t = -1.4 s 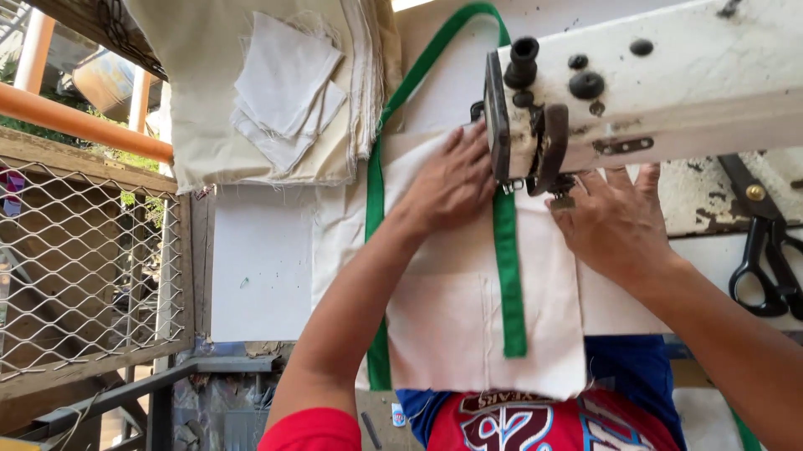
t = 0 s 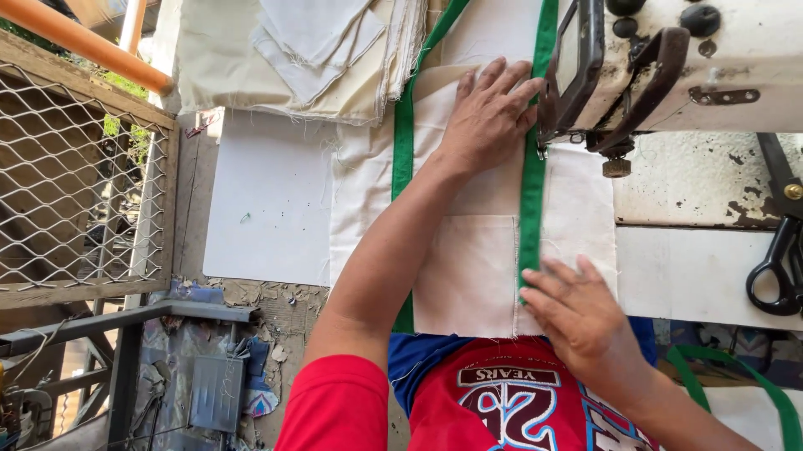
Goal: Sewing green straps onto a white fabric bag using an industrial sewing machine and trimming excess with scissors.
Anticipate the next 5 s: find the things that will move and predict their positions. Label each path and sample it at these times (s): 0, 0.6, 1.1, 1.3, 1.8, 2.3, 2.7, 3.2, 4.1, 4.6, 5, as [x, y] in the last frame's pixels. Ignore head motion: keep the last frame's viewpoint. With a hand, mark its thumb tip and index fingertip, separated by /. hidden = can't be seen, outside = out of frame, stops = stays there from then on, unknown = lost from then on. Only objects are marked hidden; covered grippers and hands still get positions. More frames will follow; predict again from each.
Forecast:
white fabric bag panel: [477, 207] [474, 182] [474, 183] [477, 181] [468, 187] [470, 200] [474, 202] [468, 203] [476, 208] [478, 205] [481, 216]
green fabric strap: [532, 188] [527, 175] [524, 179] [526, 181] [523, 183] [517, 181] [522, 183] [519, 182] [526, 209] [525, 207] [529, 219]
left hand: [535, 109]/[542, 81] [533, 90]/[543, 56] [531, 89]/[539, 54] [533, 89]/[540, 52] [532, 122]/[546, 86] [542, 49]/outside [490, 24]/[523, 2] [503, 26]/outside [533, 137]/[525, 102] [528, 137]/[525, 103] [530, 145]/[530, 121]
right hand: [530, 314]/[521, 292] [526, 315]/[522, 304] [523, 320]/[517, 306] [527, 317]/[518, 307] [527, 319]/[516, 311] [521, 334]/[514, 320] [531, 337]/[525, 321] [531, 337]/[521, 324] [540, 332]/[535, 337] [533, 337]/[534, 340] [535, 357]/[535, 357]

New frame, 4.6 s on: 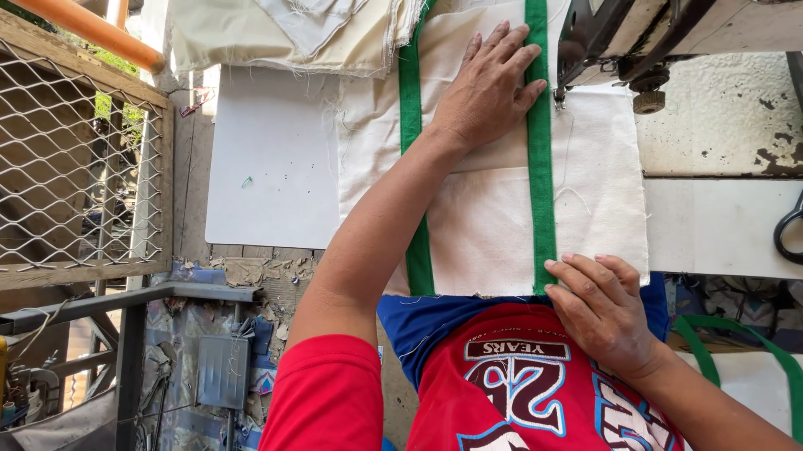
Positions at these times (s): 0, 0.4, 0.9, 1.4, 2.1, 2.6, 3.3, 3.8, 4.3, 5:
white fabric bag panel: [489, 157] [493, 167] [495, 197] [503, 198] [502, 199] [495, 202] [496, 213] stops
green fabric strap: [540, 157] [544, 168] [547, 201] [548, 206] [549, 205] [547, 209] [548, 219] stops
left hand: [542, 85]/[538, 48] [544, 92]/[544, 67] [549, 124]/[541, 103] [551, 124]/[546, 101] [553, 127]/[543, 94] [552, 136]/[544, 99] [557, 157]/[541, 114] stops
right hand: [548, 289]/[549, 291] [550, 307]/[550, 307] [552, 347]/[550, 339] [554, 345]/[546, 337] [554, 346]/[548, 339] [551, 349]/[543, 344] [553, 362]/[543, 357] stops

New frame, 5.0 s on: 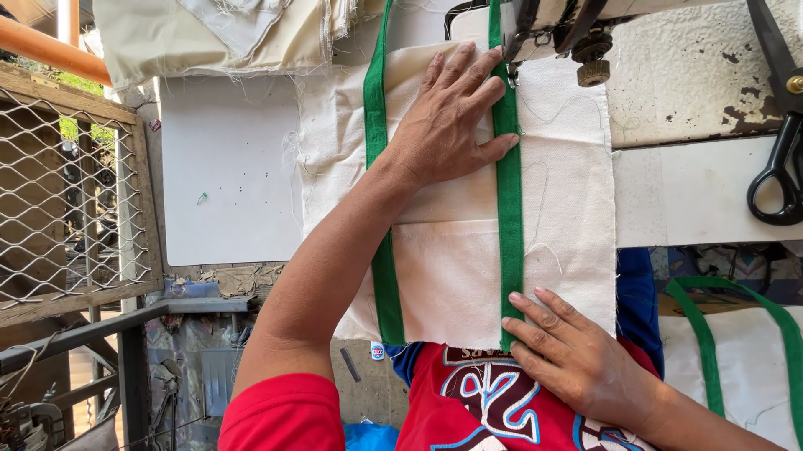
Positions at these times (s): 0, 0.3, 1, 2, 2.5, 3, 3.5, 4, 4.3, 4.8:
white fabric bag panel: [457, 204] [456, 205] [456, 197] [455, 155] [452, 102] [429, 76] [423, 61] [409, 42] [380, 106] [429, 162]
green fabric strap: [509, 204] [509, 205] [511, 199] [508, 156] [509, 102] [502, 69] [499, 41] [498, 26] [430, 38] [422, 116]
left hand: [515, 141]/[497, 98] [514, 141]/[496, 99] [515, 135]/[495, 93] [514, 219]/[504, 180] [513, 130]/[502, 88] unknown
right hand: [524, 359]/[513, 352] [520, 358]/[512, 351] [524, 346]/[514, 340] [531, 301]/[515, 291] [519, 197]/[514, 188] [504, 131]/[504, 123] [508, 166]/[508, 108] [553, 109]/[549, 95] [571, 80]/[572, 76] [552, 153]/[525, 126]

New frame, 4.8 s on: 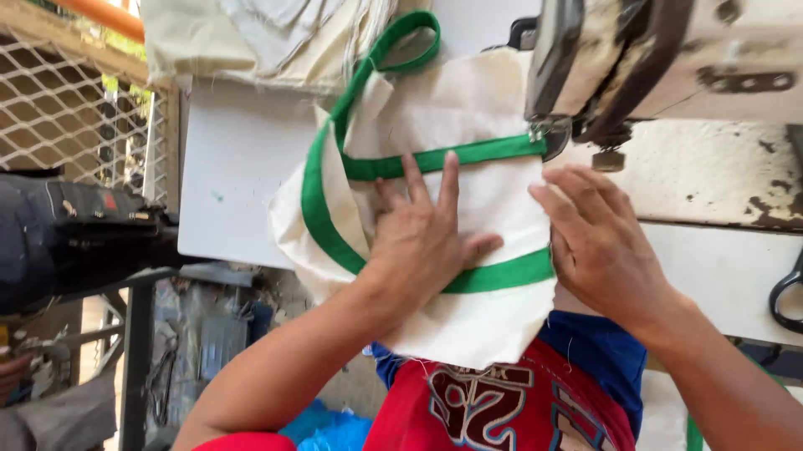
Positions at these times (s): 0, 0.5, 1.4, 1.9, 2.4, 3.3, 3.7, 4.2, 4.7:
white fabric bag panel: [433, 207] [408, 204] [403, 182] [400, 164] [542, 313] [587, 239] [579, 232] [569, 204] [571, 198]
green fabric strap: [433, 160] [420, 149] [407, 137] [400, 115] [473, 295] [516, 243] [515, 220] [513, 190] [508, 196]
left hand: [496, 234]/[447, 155] [519, 218]/[521, 147] [512, 212]/[528, 147] [511, 192]/[532, 119] [471, 231]/[466, 240] [525, 227]/[520, 175] [506, 269]/[518, 216] [507, 263]/[517, 215] [516, 194]/[516, 147]
right hand: [555, 222]/[532, 192] [535, 243]/[522, 222] [521, 270]/[505, 254] [542, 262]/[508, 239] [629, 287]/[603, 243] [549, 253]/[546, 199] [530, 292]/[523, 251] [528, 268]/[520, 234] [529, 198]/[526, 167]

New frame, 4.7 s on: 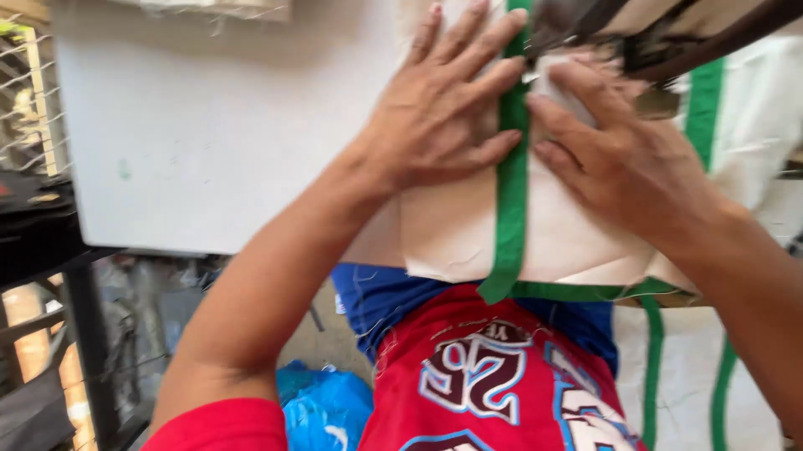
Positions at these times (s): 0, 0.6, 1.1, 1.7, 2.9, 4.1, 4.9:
white fabric bag panel: [590, 144] [583, 96] [581, 67] [554, 59] [571, 66] outside outside
green fabric strap: [512, 144] [520, 102] [527, 69] [519, 64] [529, 71] [477, 59] [384, 58]
left hand: [521, 141]/[521, 79] [516, 187]/[514, 137] [510, 183]/[511, 142] [452, 127]/[434, 93] [516, 45]/outside [492, 116]/[466, 36] [528, 125]/[542, 71]
right hand: [539, 145]/[537, 106] [539, 181]/[535, 139] [538, 185]/[531, 144] [542, 182]/[528, 143] [529, 195]/[512, 179] [695, 143]/[658, 127] [617, 133]/[613, 95]

